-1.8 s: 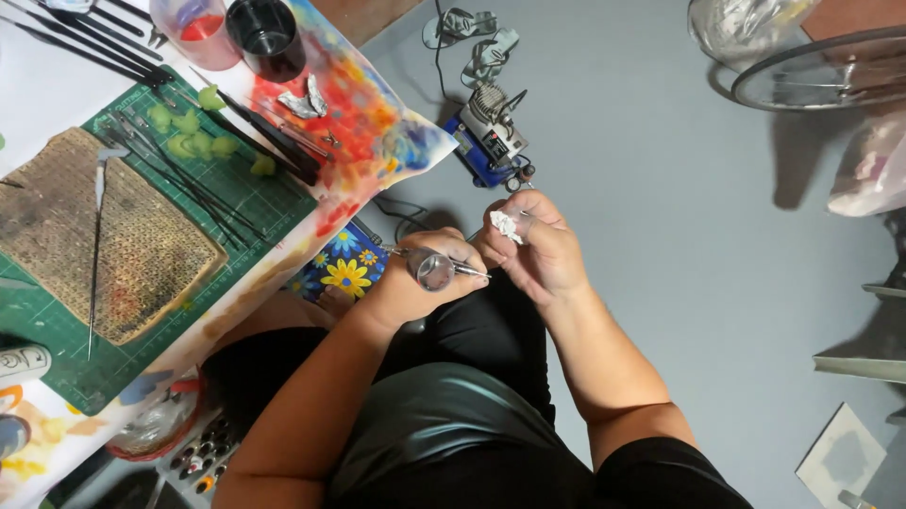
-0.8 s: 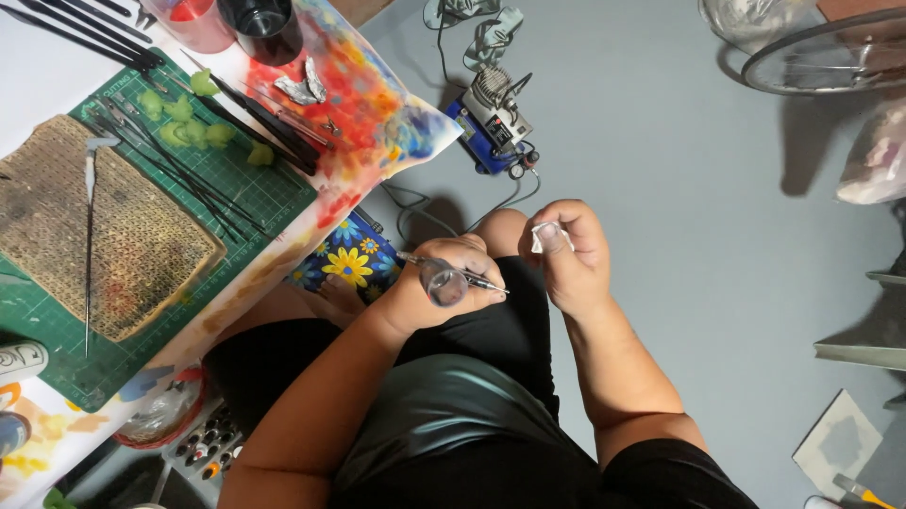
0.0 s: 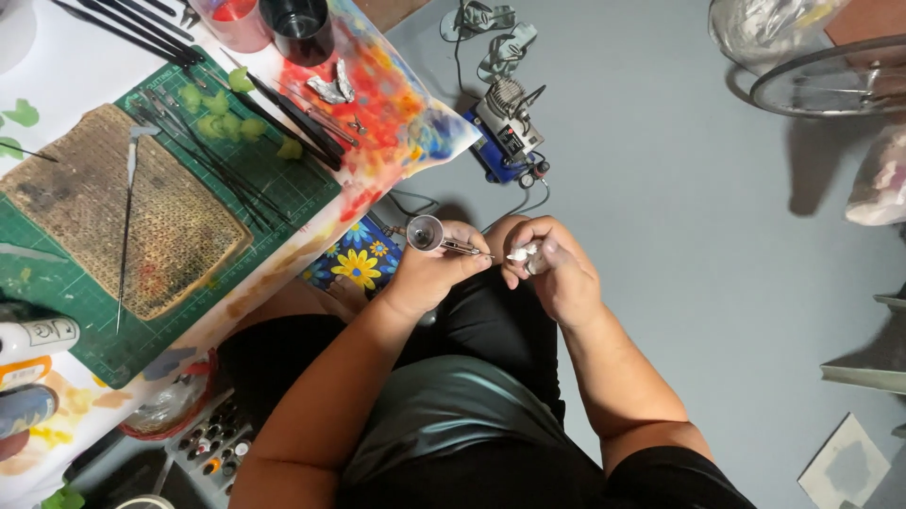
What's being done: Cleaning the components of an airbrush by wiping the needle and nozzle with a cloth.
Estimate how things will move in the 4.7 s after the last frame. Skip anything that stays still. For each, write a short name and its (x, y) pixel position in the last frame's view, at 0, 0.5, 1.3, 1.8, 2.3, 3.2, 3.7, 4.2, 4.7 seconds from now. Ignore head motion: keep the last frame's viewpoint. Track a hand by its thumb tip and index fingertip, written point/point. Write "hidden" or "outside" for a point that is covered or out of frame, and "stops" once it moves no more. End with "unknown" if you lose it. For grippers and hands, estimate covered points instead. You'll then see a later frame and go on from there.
metal airbrush with clear cup: (439, 240) (440, 240) (436, 239) (440, 240) (452, 231) (467, 234) stops
crumpled white cloth: (528, 254) (529, 253) (524, 221) (495, 234) (484, 239) (493, 251) (507, 244) (500, 252) (511, 242)
right hand: (546, 244)/(518, 245) (507, 256)/(519, 238) (508, 223)/(506, 207) (496, 229)/(486, 223) (469, 239)/(486, 227) (463, 248)/(467, 214) (481, 244)/(502, 206) (470, 247)/(478, 248) (489, 244)/(508, 214)

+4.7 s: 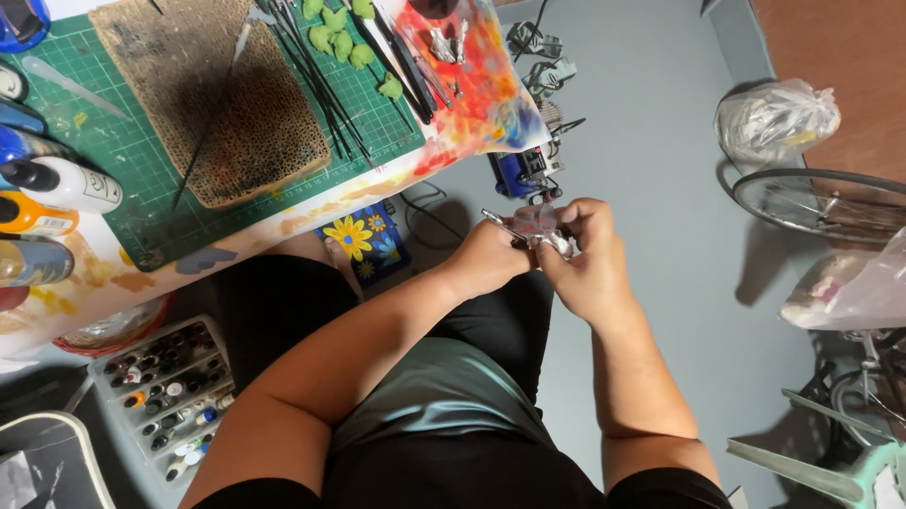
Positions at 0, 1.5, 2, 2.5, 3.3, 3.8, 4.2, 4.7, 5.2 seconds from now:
metal airbrush with clear cup: (529, 229) (524, 223) (525, 225) (524, 223) (510, 241) (512, 244) (510, 247) (506, 251) (522, 73)
crumpled white cloth: (563, 245) (562, 240) (560, 243) (554, 237) (611, 223) (599, 224) (592, 232) (590, 239) (598, 226)
left hand: (552, 242)/(549, 232) (552, 245)/(553, 231) (552, 246)/(553, 232) (555, 245)/(559, 230) (550, 270)/(548, 256) (554, 265)/(553, 255) (556, 265)/(557, 259) (559, 279)/(555, 273) (582, 93)/(578, 93)
right hand: (540, 241)/(571, 217) (538, 239)/(567, 215) (524, 236)/(552, 213) (527, 236)/(555, 211) (590, 218)/(606, 200) (587, 227)/(596, 208) (581, 236)/(591, 219) (581, 241)/(589, 227) (592, 227)/(598, 216)

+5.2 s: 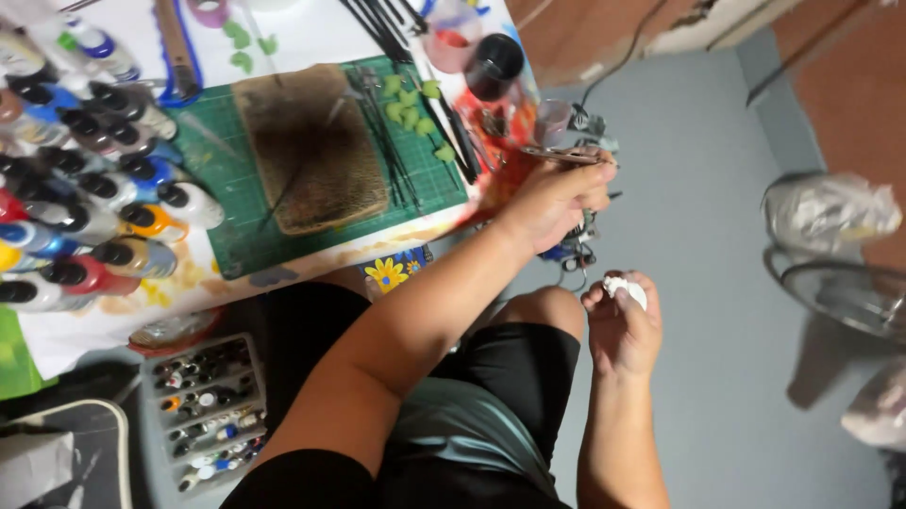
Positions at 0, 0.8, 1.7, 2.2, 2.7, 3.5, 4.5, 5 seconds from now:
metal airbrush with clear cup: (562, 148) (536, 133) (570, 163) (556, 206) (556, 235) (555, 241) (554, 243) (558, 255)
crumpled white cloth: (626, 290) (630, 297) (629, 289) (629, 293) (630, 307) (639, 298) (587, 308) (580, 320)
left hand: (613, 169)/(610, 169) (579, 118)/(567, 148) (625, 177)/(607, 190) (603, 246)/(602, 236) (603, 275)/(600, 262) (602, 278)/(597, 260) (548, 251)/(561, 264) (563, 254)/(568, 266)
right hand: (620, 290)/(626, 281) (625, 299)/(630, 291) (625, 292)/(628, 285) (625, 291)/(634, 272) (621, 309)/(629, 295) (625, 279)/(634, 281) (568, 283)/(560, 301) (560, 295)/(550, 311)

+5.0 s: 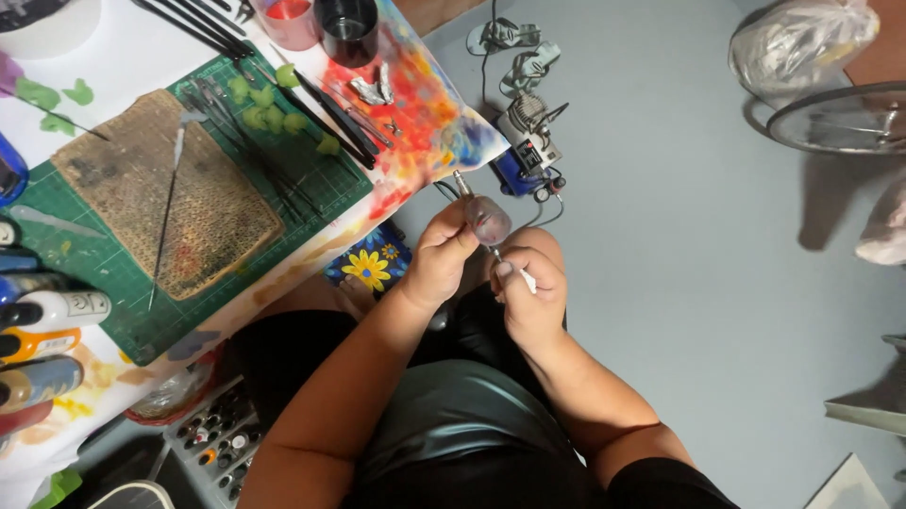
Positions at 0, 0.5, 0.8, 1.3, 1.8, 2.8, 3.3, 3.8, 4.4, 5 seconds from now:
metal airbrush with clear cup: (481, 219) (487, 222) (493, 216) (502, 219) (496, 217) (492, 226) (468, 226) (440, 222) (427, 227) (409, 230)
crumpled white cloth: (527, 279) (526, 281) (530, 278) (531, 279) (529, 274) (532, 242) (506, 243) (494, 233) (483, 260) (479, 229)
left hand: (482, 219)/(494, 227) (490, 220)/(494, 235) (493, 213)/(500, 221) (496, 214)/(506, 224) (493, 212)/(502, 214) (522, 254)/(517, 243) (499, 242)/(497, 235) (473, 238)/(473, 229) (453, 236)/(456, 239) (456, 240)/(449, 223)
right hand: (499, 259)/(494, 279) (497, 263)/(493, 279) (503, 259)/(498, 274) (505, 260)/(501, 275) (503, 254)/(497, 269) (529, 244)/(527, 208) (532, 230)/(496, 210) (494, 251)/(491, 236) (499, 267)/(507, 284) (477, 230)/(482, 219)

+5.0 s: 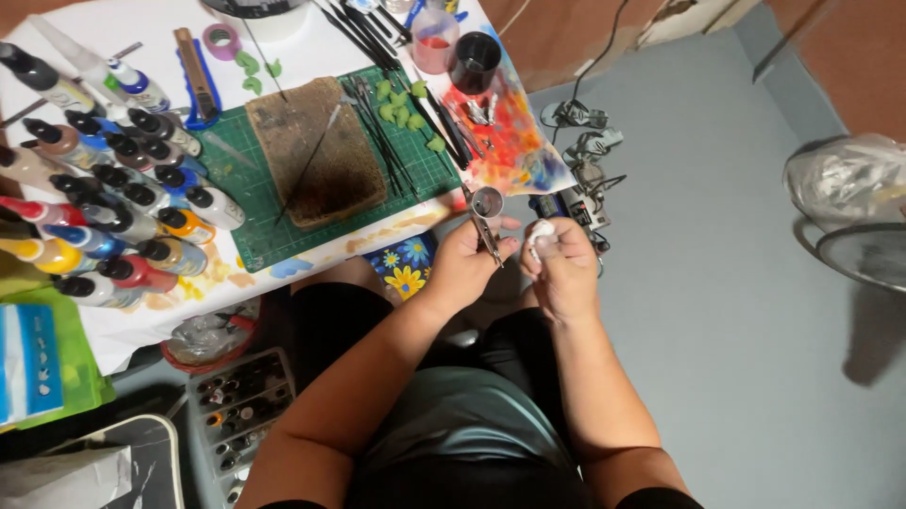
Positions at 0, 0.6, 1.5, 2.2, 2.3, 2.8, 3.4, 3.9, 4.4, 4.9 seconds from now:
metal airbrush with clear cup: (483, 221) (490, 231) (501, 230) (504, 241) (506, 236) (516, 234) (530, 227) stops
crumpled white cloth: (539, 238) (528, 262) (547, 258) (554, 266) (560, 268) (545, 242) (550, 231) (548, 230) (540, 246) (534, 247)
left hand: (521, 238)/(518, 222) (521, 251)/(521, 244) (535, 258)/(529, 249) (534, 280)/(527, 260) (527, 275)/(524, 258) (530, 258)/(536, 246) (513, 244)/(506, 242) (516, 246)/(500, 260) (513, 253)/(513, 264) (518, 264)/(516, 274)
right hand: (537, 237)/(544, 230) (519, 264)/(525, 238) (535, 254)/(537, 250) (548, 254)/(542, 257) (552, 260)/(547, 259) (527, 232)/(528, 226) (549, 229)/(550, 224) (549, 229)/(549, 225) (555, 223)/(550, 217) (549, 227)/(540, 220)

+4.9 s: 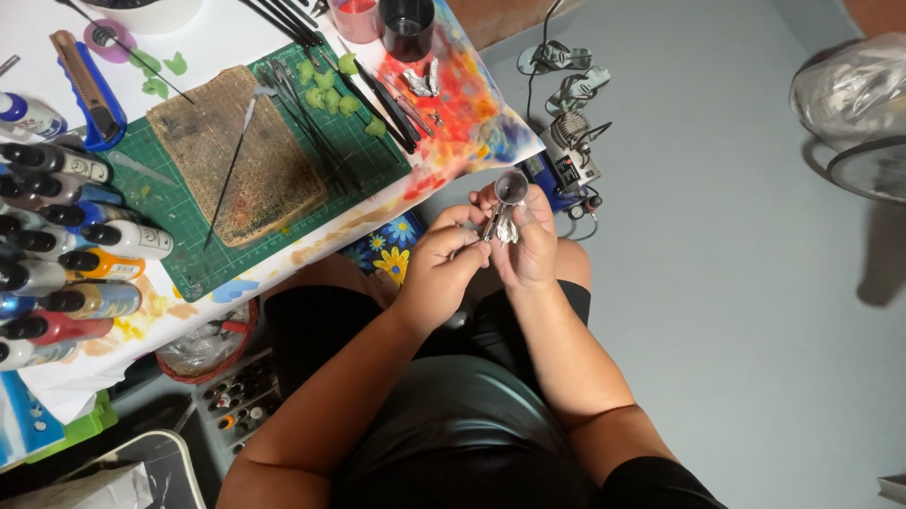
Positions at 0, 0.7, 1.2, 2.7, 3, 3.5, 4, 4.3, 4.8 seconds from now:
metal airbrush with clear cup: (500, 206) (509, 218) (508, 210) (509, 175) (513, 175) (516, 173) (511, 174) (508, 173) (516, 177)
crumpled white cloth: (505, 228) (516, 239) (546, 231) (540, 200) (542, 198) (545, 198) (537, 195) (530, 195) (538, 197)
left hand: (486, 252)/(486, 263) (499, 265)/(496, 274) (501, 253)/(495, 263) (508, 216)/(494, 229) (512, 216)/(499, 227) (515, 215)/(502, 223) (513, 214)/(500, 222) (513, 215)/(500, 220) (516, 223)/(502, 228)
right hand: (518, 203)/(509, 197) (522, 208)/(515, 209) (551, 217)/(550, 214) (519, 192)/(516, 184) (519, 193)/(517, 188) (524, 194)/(524, 193) (511, 188)/(516, 186) stops

